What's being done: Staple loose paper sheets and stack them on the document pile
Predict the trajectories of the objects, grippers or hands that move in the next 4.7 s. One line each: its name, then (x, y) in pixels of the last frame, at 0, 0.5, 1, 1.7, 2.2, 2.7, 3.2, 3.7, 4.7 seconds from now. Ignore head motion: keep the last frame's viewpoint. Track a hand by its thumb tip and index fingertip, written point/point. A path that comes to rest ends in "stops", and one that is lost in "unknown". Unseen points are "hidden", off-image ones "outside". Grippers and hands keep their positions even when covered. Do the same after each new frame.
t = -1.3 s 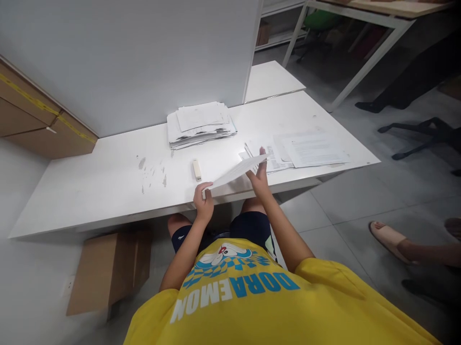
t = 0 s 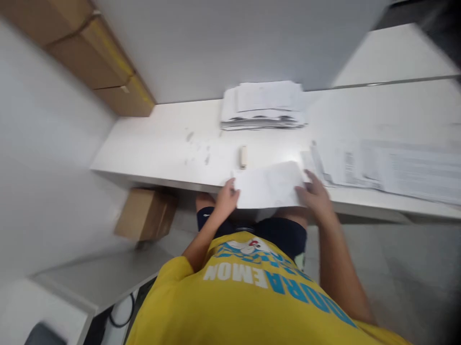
white sheets with faint print: (269, 186) (261, 190) (267, 184) (267, 175) (294, 104) (258, 99) (266, 94) stops
white sheets with printed paragraphs: (421, 172) (421, 172) (421, 172) (421, 172) (421, 172) (421, 172) (421, 172) (421, 172) (284, 184)
left hand: (234, 193)/(233, 181) (232, 191)/(236, 184) (231, 181)/(243, 166) (232, 176)/(246, 167) (230, 174)/(241, 162) (229, 176)/(239, 161) (232, 170)/(241, 157) (233, 168)/(239, 155) (258, 187)/(255, 184)
right hand: (293, 188)/(300, 173) (290, 189)/(285, 183) (296, 189)/(291, 183) (298, 184)/(292, 179) (326, 122)/(322, 112) (275, 99)/(275, 99) (347, 173)/(374, 170) (368, 176)/(386, 169) (249, 214)/(243, 199)

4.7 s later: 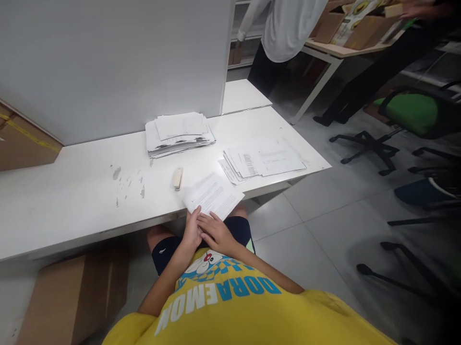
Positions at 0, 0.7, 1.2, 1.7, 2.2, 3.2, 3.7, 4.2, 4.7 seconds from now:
white sheets with printed paragraphs: (213, 196) (206, 215) (198, 221) (195, 219) (190, 210) (201, 192) (201, 193) (201, 191) (204, 190)
left hand: (202, 205)/(200, 202) (188, 220)/(190, 219) (176, 225)/(178, 234) (173, 221)/(176, 227) (170, 210)/(169, 202) (183, 198)/(189, 187) (182, 198)/(187, 189) (183, 197)/(189, 191) (187, 191)/(189, 192)
right hand: (202, 234)/(193, 222) (244, 203)/(239, 206) (228, 224)/(228, 222) (225, 219)/(227, 224) (218, 212)/(218, 214) (228, 192)/(229, 195) (227, 191)/(228, 188) stops

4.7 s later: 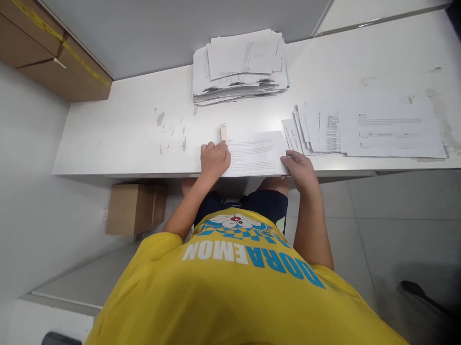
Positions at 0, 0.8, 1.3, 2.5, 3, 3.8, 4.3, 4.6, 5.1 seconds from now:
small cream stapler: (224, 134) hidden hidden (223, 144) (224, 139) (223, 136) stops
white sheets with printed paragraphs: (254, 154) (254, 155) (262, 162) (232, 56) (237, 49) stops
white sheets with signature lines: (390, 127) (390, 127) (390, 127) (390, 127) (390, 127) (391, 125) (376, 114) (343, 125) (304, 141)
densely printed form sheet: hidden hidden hidden hidden hidden hidden (357, 114) (319, 122) (292, 140)
left hand: (228, 149)/(229, 151) (235, 131)/(233, 122) (224, 116)/(223, 108) (215, 121)/(222, 124) (215, 116)/(223, 120) (216, 119)/(224, 123) (206, 118)/(214, 114) (279, 157)/(276, 135) (291, 155)/(285, 132)
right hand: (280, 158)/(278, 154) (280, 159)/(278, 155) (294, 151)/(287, 150) (241, 77)/(254, 51) (308, 112)/(336, 90) (334, 136)/(354, 122) (366, 138)/(387, 125) (327, 149)/(330, 139) (301, 164)/(295, 154)

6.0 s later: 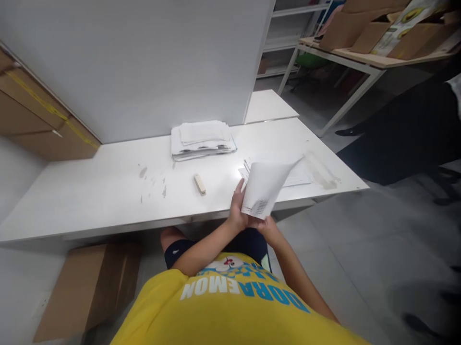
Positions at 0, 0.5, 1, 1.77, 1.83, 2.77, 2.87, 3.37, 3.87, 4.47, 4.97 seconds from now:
white sheets with signature lines: (267, 186) (246, 188) (264, 194) (295, 190) (296, 191) (228, 214) (225, 213) (220, 208) (224, 201) (230, 193) (245, 166)
densely printed form sheet: (248, 181) (209, 174) (217, 174) (228, 176) (220, 176) stops
left hand: (238, 192)/(244, 176) (220, 187)/(237, 180) (233, 192)/(244, 188) (249, 185)/(246, 184) (251, 196)/(246, 191) (212, 216)/(210, 210) (205, 215)/(206, 211) (198, 213)/(199, 223) (196, 212)/(193, 212) (207, 197)/(209, 184) (202, 193)/(203, 180)
right hand: (262, 216)/(248, 196) (234, 203)/(231, 191) (250, 211)/(242, 202) (280, 199)/(273, 196) (282, 201)/(274, 198) (256, 212)/(255, 212) (249, 214)/(248, 210) (244, 203)/(245, 193) (249, 199)/(249, 189) (252, 196)/(252, 186) (268, 175)/(272, 166)

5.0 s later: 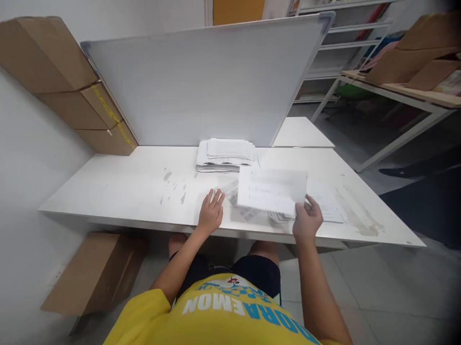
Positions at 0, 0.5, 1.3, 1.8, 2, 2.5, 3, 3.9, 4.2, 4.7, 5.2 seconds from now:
white sheets with signature lines: (272, 190) (229, 149) stops
densely printed form sheet: (235, 195) (235, 195) (244, 196) (252, 210) (253, 215) hidden hidden hidden hidden hidden hidden
white sheets with printed paragraphs: (324, 205) (324, 205) (324, 205) (307, 222) (287, 213) (265, 219) (267, 219) (250, 233) (249, 235) (255, 237) (248, 234)
left hand: (222, 207)/(225, 194) (224, 204)/(217, 189) (239, 217)/(245, 216) (253, 232)/(265, 232) (258, 240)/(272, 242) (259, 247)/(259, 249) (254, 239)/(263, 236) (223, 237)/(222, 233) (223, 236)/(223, 244) (227, 239)/(221, 248) (219, 235)/(217, 246)
right hand: (296, 204)/(302, 196) (248, 152)/(250, 147) (296, 211)/(314, 206) (307, 241)/(310, 229) (301, 240)/(295, 227) (248, 229)/(246, 219) (298, 235)/(295, 235) (272, 254)/(270, 253) (273, 253)/(271, 258) (276, 258)/(271, 255) (273, 246)/(267, 244)

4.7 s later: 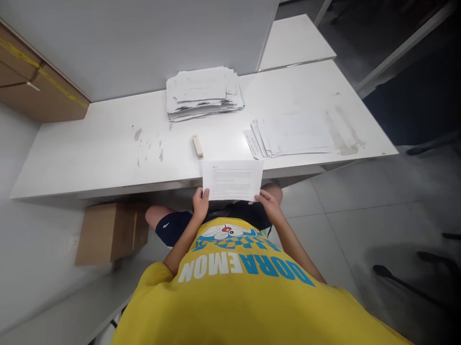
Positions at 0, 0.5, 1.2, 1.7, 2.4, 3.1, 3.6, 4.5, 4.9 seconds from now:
white sheets with printed paragraphs: (232, 180) (226, 178) (230, 160) (226, 156) stops
left hand: (208, 188)/(204, 197) (200, 186)/(200, 196) (207, 146)/(209, 134) (209, 146)/(210, 135) (204, 143)/(202, 134) stops
right hand: (254, 194)/(250, 192) (250, 185)/(245, 184) (251, 163)/(252, 166) (246, 156)/(246, 155) (247, 155)/(246, 157) stops

